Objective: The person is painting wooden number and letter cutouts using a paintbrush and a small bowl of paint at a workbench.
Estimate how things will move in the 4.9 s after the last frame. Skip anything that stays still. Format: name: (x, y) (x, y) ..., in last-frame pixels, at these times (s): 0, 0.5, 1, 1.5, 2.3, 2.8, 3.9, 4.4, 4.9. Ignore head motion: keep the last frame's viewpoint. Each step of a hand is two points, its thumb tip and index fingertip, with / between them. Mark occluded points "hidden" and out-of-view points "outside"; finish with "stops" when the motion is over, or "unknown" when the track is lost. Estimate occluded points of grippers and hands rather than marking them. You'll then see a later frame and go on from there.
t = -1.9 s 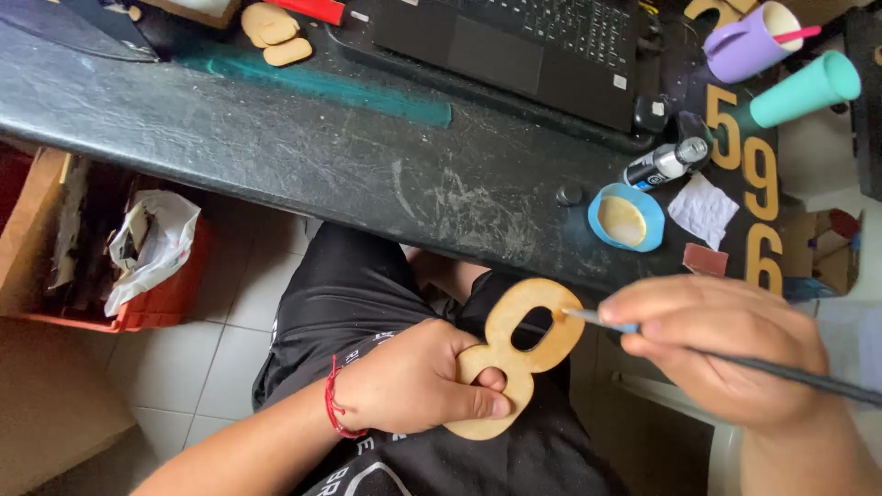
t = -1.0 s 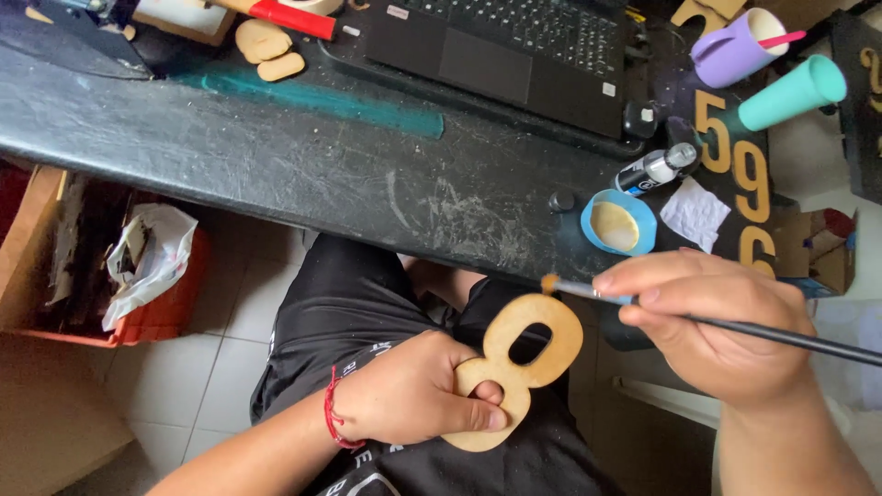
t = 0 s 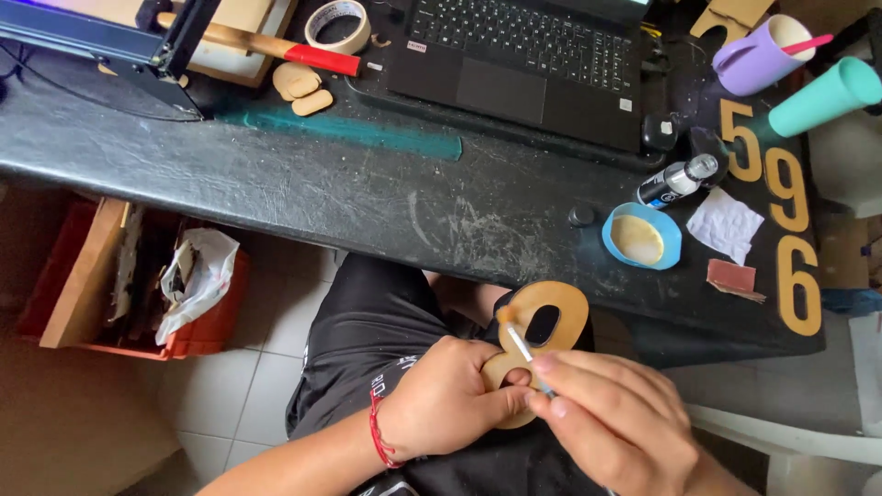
wooden number 8 cutout: (528, 354) (531, 354) (479, 325) (493, 323) (537, 330) (540, 337) (542, 342) (542, 343) (550, 353)
paintbrush with dark handle: (586, 434) (684, 396) (755, 239) (827, 267) (661, 412) (682, 387) (669, 401) (672, 421) (668, 432)
left hand: (528, 391)/(501, 401) (532, 393)/(497, 397) (482, 358)/(482, 355) (491, 373)/(504, 366) (532, 371)/(529, 378) (528, 378)/(534, 381) (534, 380)/(523, 393) (528, 384)/(526, 392) (534, 393)/(529, 406)
right hand: (533, 402)/(551, 401) (608, 355)/(654, 359) (702, 240)/(703, 243) (760, 245)/(750, 253) (573, 372)/(586, 359) (606, 342)/(625, 334) (588, 350)/(609, 343) (585, 384)/(598, 372) (590, 401)/(602, 387)

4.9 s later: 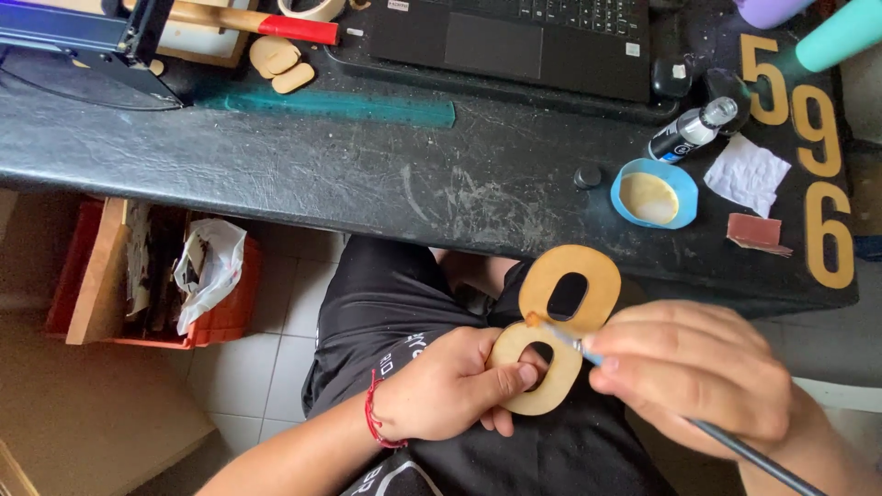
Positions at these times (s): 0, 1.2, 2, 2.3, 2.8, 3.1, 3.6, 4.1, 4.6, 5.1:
wooden number 8 cutout: (553, 328) (552, 333) (547, 334) (541, 355) (543, 353) (540, 349) (544, 347) (545, 333) (544, 342) (537, 359)
paintbrush with dark handle: (675, 411) (722, 405) (755, 388) (805, 386) (770, 445) (772, 468) (744, 445) (658, 439) (656, 423) (650, 435)
left hand: (537, 370)/(533, 383) (536, 366)/(512, 387) (534, 368)/(516, 386) (514, 396)/(515, 403) (520, 392)/(521, 401) (519, 388)/(515, 397) (520, 387)/(518, 395) (521, 374)/(521, 383) (514, 381)/(511, 388) (497, 384)/(510, 390)
right hand: (591, 379)/(603, 365) (630, 354)/(654, 345) (633, 326)/(652, 320) (742, 382)/(766, 368) (697, 431)/(719, 401) (699, 456)/(716, 433) (688, 438)/(686, 406) (617, 428)/(618, 409) (607, 411)/(610, 392) (608, 432)/(595, 412)

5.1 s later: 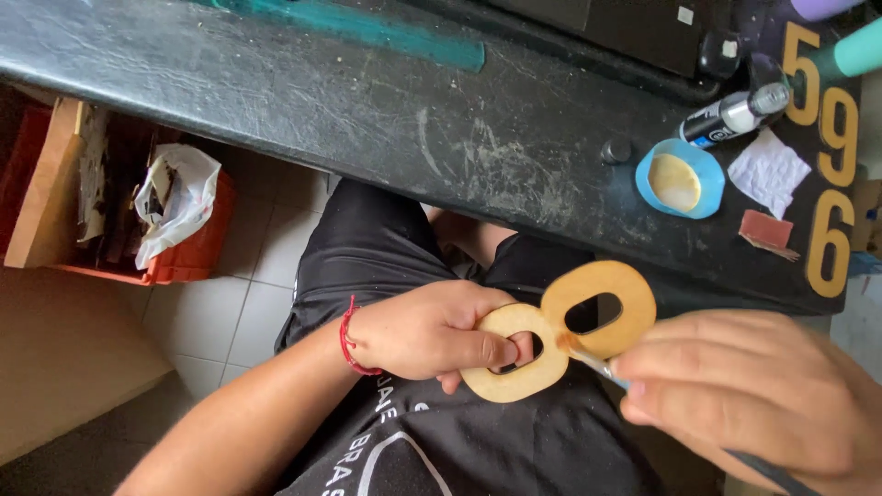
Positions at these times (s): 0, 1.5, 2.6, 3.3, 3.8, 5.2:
wooden number 8 cutout: (555, 332) (550, 321) (528, 266) (468, 250) (526, 229) (526, 243)
paintbrush with dark handle: (696, 427) (641, 437) outside outside (743, 401) (700, 392)
left hand: (510, 354)/(522, 362) (508, 342)/(519, 351) (479, 254)/(485, 287) (459, 286)/(466, 285) (510, 268)/(520, 265) (507, 278)/(500, 296)
right hand: (646, 420)/(633, 397) (599, 443)/(615, 407) (808, 196)/(811, 195) (853, 204)/(864, 206) (660, 352)/(670, 338) (602, 347)/(617, 337)

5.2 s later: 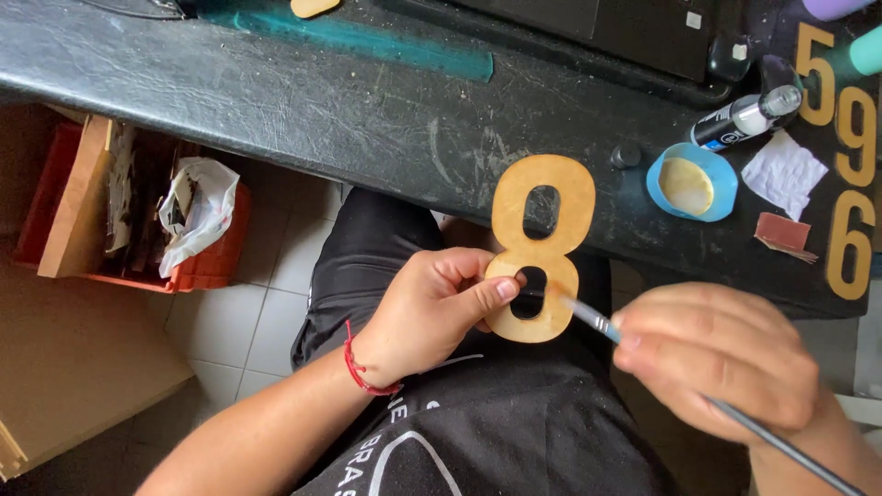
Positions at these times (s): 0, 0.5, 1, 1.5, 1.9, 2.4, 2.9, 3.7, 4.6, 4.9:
wooden number 8 cutout: (536, 251) (542, 260) (549, 269) (553, 272) (546, 267) (553, 273) (559, 284) (549, 276) (545, 288) (531, 238)
paintbrush with dark handle: (710, 398) (719, 386) (767, 383) (765, 388) (778, 368) (704, 401) (724, 368) (777, 370) (830, 307) (767, 353)
left hand: (517, 285)/(510, 302) (521, 293)/(512, 310) (525, 299)/(517, 316) (528, 302)/(514, 322) (523, 296)/(517, 314) (530, 301)/(513, 320) (537, 312)/(504, 335) (521, 305)/(525, 311) (521, 309)/(517, 322) (525, 297)/(533, 269)
right hand: (612, 353)/(627, 343) (619, 332)/(635, 322) (669, 362)/(677, 345) (647, 327)/(667, 322) (677, 305)/(690, 301) (631, 364)/(644, 351) (602, 308)/(609, 305) (684, 310)/(704, 310) (816, 307)/(840, 297) (733, 342)/(738, 313)

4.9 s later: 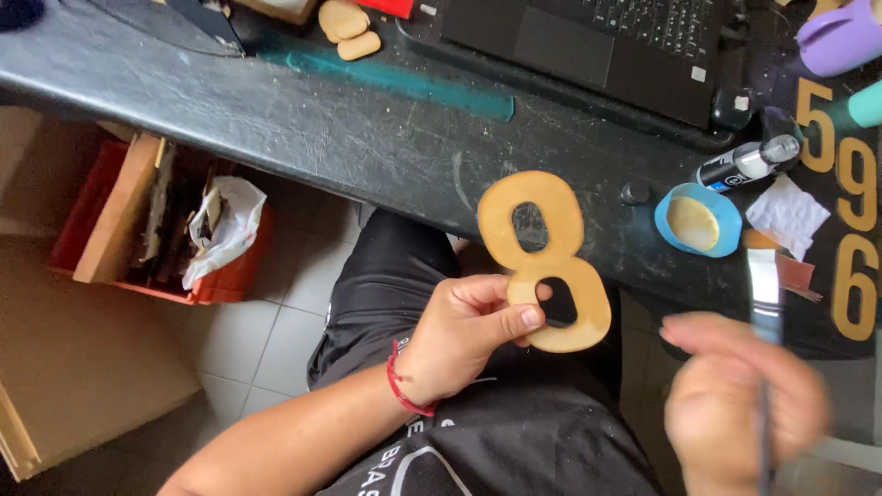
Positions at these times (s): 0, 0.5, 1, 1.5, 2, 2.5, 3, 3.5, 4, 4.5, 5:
wooden number 8 cutout: (546, 263) (562, 262) (563, 337) (519, 327) (524, 324) (552, 318) (546, 328) stops
paintbrush with dark handle: (765, 379) (655, 311) (716, 345) (852, 242) outside (765, 409) (730, 402) (718, 401) (738, 413) (727, 412) (729, 399)
left hand: (539, 318)/(547, 293) (576, 336)/(577, 299) (510, 396)/(530, 269) (478, 387)/(476, 266) (481, 382)/(478, 265) (494, 384)/(503, 263) (478, 391)/(498, 270) (472, 396)/(501, 274) (473, 393)/(499, 271) (476, 383)/(508, 270) (477, 381)/(510, 268)
right hand: (733, 366)/(738, 341) (558, 331)/(653, 269) (671, 391)/(667, 285) (798, 233)/(778, 230) (852, 242)/(821, 239) (722, 404)/(696, 381) (682, 399)/(661, 378) (648, 387)/(635, 376) (666, 399)/(652, 385) (672, 403)/(658, 403) (698, 395)/(670, 379)

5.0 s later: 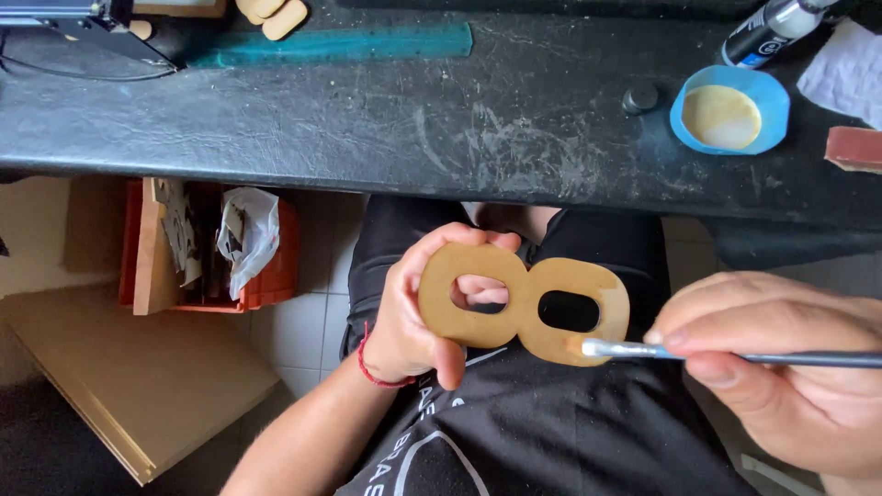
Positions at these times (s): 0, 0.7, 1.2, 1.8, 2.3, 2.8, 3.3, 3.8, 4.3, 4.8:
wooden number 8 cutout: (525, 303) (506, 294) (506, 297) (511, 311) (519, 322) (516, 325) (510, 339) (504, 355) (496, 355) (486, 330)
paintbrush with dark handle: (744, 357) (754, 344) (796, 337) (732, 431) (803, 372) (815, 455) (826, 405) (828, 404) (792, 391) (806, 405)
left hand: (443, 377)/(477, 236) (429, 375)/(457, 230) (429, 379)/(450, 233) (436, 405)/(453, 246) (441, 407)/(469, 256) (431, 401)/(466, 255) (412, 401)/(472, 258) (391, 395)/(482, 262) (389, 361)/(486, 260) (444, 266)/(460, 246)
right hand: (701, 357)/(670, 339) (676, 344)/(661, 336) (734, 329)/(725, 311) (663, 400)/(681, 384) (695, 339)/(700, 324) (745, 452)/(739, 427) (743, 397)/(753, 384) (786, 420)/(774, 395) (754, 404)/(737, 383) (798, 431)/(775, 404)

